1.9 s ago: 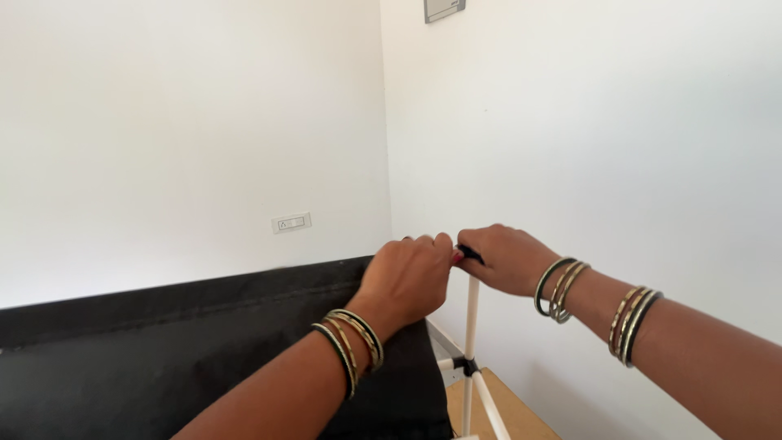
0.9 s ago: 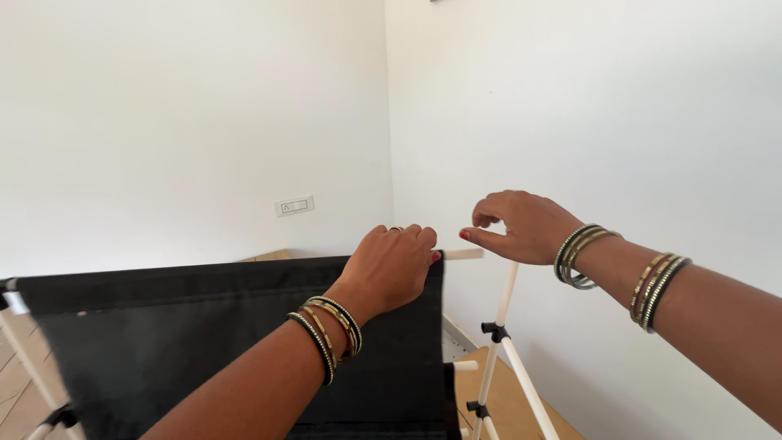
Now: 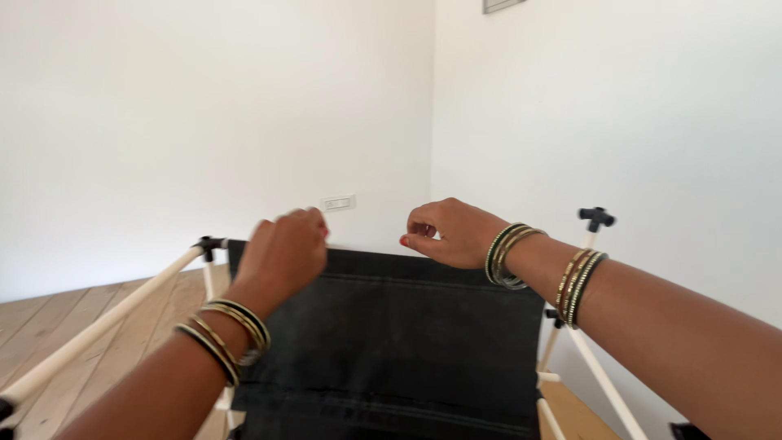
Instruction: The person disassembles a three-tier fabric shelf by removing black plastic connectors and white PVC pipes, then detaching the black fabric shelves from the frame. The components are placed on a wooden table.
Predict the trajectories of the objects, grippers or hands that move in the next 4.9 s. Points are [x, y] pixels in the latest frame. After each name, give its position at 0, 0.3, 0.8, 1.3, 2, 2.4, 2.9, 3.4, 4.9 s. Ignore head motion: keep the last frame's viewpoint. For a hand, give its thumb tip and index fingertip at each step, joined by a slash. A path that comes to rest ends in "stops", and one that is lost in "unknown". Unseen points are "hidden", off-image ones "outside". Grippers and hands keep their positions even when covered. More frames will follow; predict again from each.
black fabric shelf with two white rods: [385, 336] [385, 336] [385, 336] [391, 352] [380, 343] [379, 348] [379, 344] [385, 348] [388, 349]
white pipe rack frame with black connectors: [556, 320] [556, 320] [209, 348] [232, 347] [225, 352] [220, 349] [216, 346] [213, 347] [190, 343]
left hand: [321, 231]/[317, 237] [227, 227]/[227, 233] [199, 215]/[194, 216] [213, 235]/[208, 245] [230, 252]/[230, 245] [216, 254]/[225, 246] [228, 252]/[229, 246] [241, 259]/[232, 246] [235, 249]/[234, 244]
right hand: [402, 242]/[418, 242] [323, 238]/[341, 233] [248, 227]/[270, 207] [229, 245]/[254, 252] [234, 249]/[265, 263] [232, 262]/[259, 249] [245, 253]/[265, 253] [245, 258]/[270, 248] [252, 250]/[278, 256]

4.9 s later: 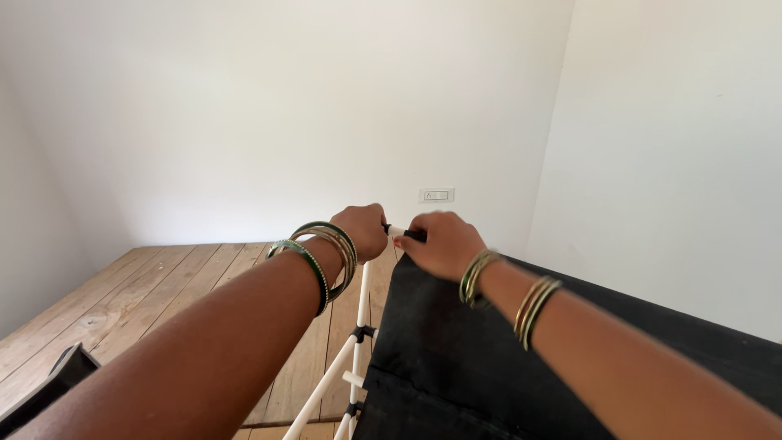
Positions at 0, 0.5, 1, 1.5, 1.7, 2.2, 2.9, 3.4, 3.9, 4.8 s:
black fabric shelf with two white rods: [513, 361] [505, 349] [510, 353] [566, 376] [573, 386] [583, 388] [563, 393] [556, 375] [574, 335] [619, 271]
white pipe rack frame with black connectors: [362, 332] [360, 334] [365, 335] [347, 339] [355, 334] outside stops
left hand: [380, 235]/[375, 230] [389, 235]/[368, 249] [386, 236]/[369, 250] [349, 234]/[338, 247] [363, 233]/[353, 249] [403, 212]/[398, 224] [427, 271]/[426, 261] [409, 281]/[390, 268] [490, 244]/[489, 230] [537, 121]/[539, 116]
right hand: [398, 239]/[418, 248] [388, 234]/[407, 248] [393, 237]/[416, 247] [438, 248]/[456, 275] [431, 248]/[451, 275] [435, 247]/[465, 265] [482, 293]/[493, 269] [544, 311]/[558, 297] [561, 257]/[571, 232] [711, 284]/[760, 257]

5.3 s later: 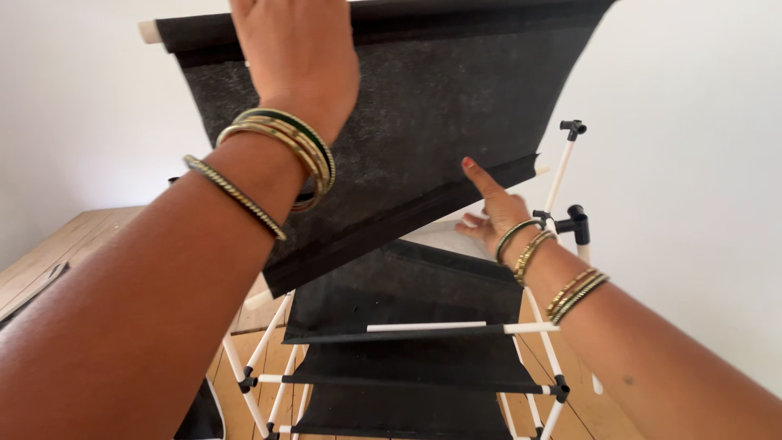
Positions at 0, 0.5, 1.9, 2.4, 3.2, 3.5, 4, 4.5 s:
black fabric shelf with two white rods: [397, 128] [400, 157] outside outside outside outside outside outside
left hand: [318, 25]/[320, 27] [253, 83]/[242, 96] outside outside outside outside outside outside
right hand: [466, 166]/[488, 199] [447, 199]/[439, 203] [409, 435]/[396, 431] outside outside outside outside outside

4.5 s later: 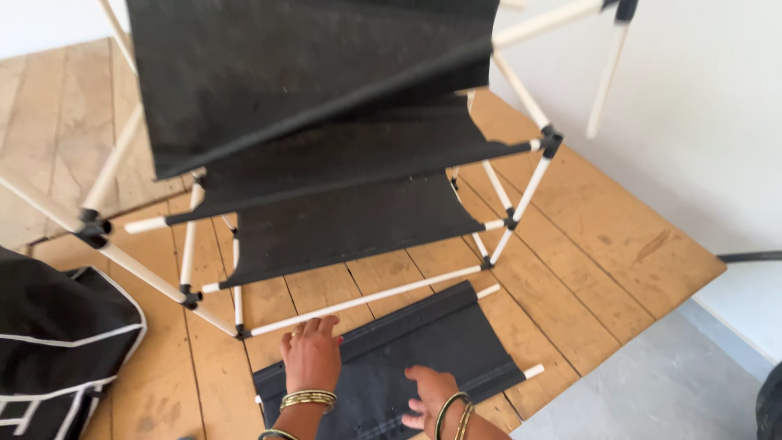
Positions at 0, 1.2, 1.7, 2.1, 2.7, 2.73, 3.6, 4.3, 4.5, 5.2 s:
black fabric shelf with two white rods: [391, 370] outside hidden hidden hidden hidden hidden hidden hidden hidden
black fabric shelf with two white rods: [312, 55] [312, 55] [312, 55] [312, 55] [312, 55] [312, 55] [319, 95] [267, 30] [254, 21] [262, 47]
white pipe rack frame with black connectors: [342, 159] [342, 159] [342, 159] [342, 159] [373, 64] [374, 67] [390, 75] [370, 72] [349, 113] [356, 146]
left hand: [336, 339]/[334, 322] [310, 206]/[309, 184] [283, 130]/[277, 111] [378, 75]/[375, 59] outside outside [517, 141]/[507, 112] [465, 70]/[479, 58] [465, 64]/[482, 49] [622, 65]/[599, 71]
right hand: [408, 371]/[418, 375] [370, 190]/[365, 197] [385, 98]/[377, 104] [404, 10]/[396, 18] outside outside outside outside outside [626, 1]/[602, 73]

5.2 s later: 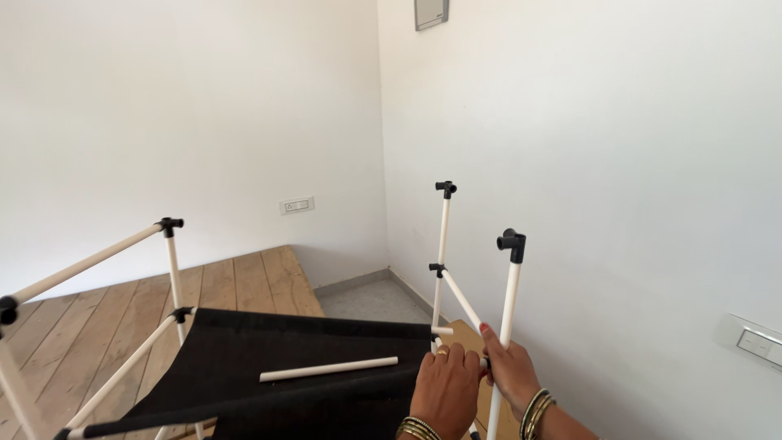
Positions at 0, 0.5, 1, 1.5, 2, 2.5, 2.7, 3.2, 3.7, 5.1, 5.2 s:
black fabric shelf with two white rods: [281, 364] [288, 363] [290, 366] [295, 363] [304, 364] [307, 374] [309, 378] [318, 374] [316, 373] [322, 364] [321, 364]
short white pipe: [330, 369] [330, 369] [330, 369] [330, 369] [330, 369] [330, 369] [329, 370] [329, 372] [341, 395] outside outside
white pipe rack frame with black connectors: [324, 422] [321, 406] [322, 414] [325, 410] [326, 407] [323, 430] stops
left hand: [477, 373]/[467, 374] [476, 370]/[460, 383] [476, 376]/[465, 368] [475, 370]/[456, 386] [464, 366]/[442, 391] [467, 425]/[447, 430] [457, 420]/[449, 416] [386, 395]/[388, 382] [375, 402]/[371, 404] outside outside
right hand: [484, 326]/[483, 360] [484, 333]/[481, 359] [486, 332]/[484, 359] [482, 335]/[480, 361] [482, 333]/[480, 357] [484, 390]/[502, 408] [467, 411]/[466, 415] [466, 403]/[455, 413] [464, 407]/[452, 414] [455, 405]/[448, 414] [454, 401]/[447, 412]

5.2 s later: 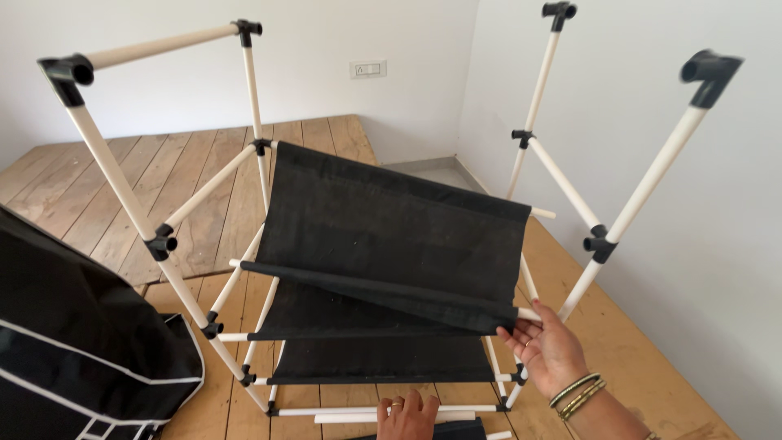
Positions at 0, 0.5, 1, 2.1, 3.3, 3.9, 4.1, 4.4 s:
black fabric shelf with two white rods: [391, 238] [393, 235] [387, 219] [386, 230] stops
short white pipe: [393, 417] outside outside outside outside hidden hidden hidden
left hand: [427, 411]/[427, 405] outside outside outside [409, 331]/[405, 310] [469, 224]/[466, 204] [478, 209]/[474, 192] [452, 199]/[447, 186]
right hand: [535, 301]/[523, 311] [535, 297]/[528, 305] [526, 291]/[519, 296] [428, 400]/[431, 401] [438, 315]/[433, 310] [509, 221]/[501, 220] [519, 214]/[513, 213] [504, 209]/[501, 210]

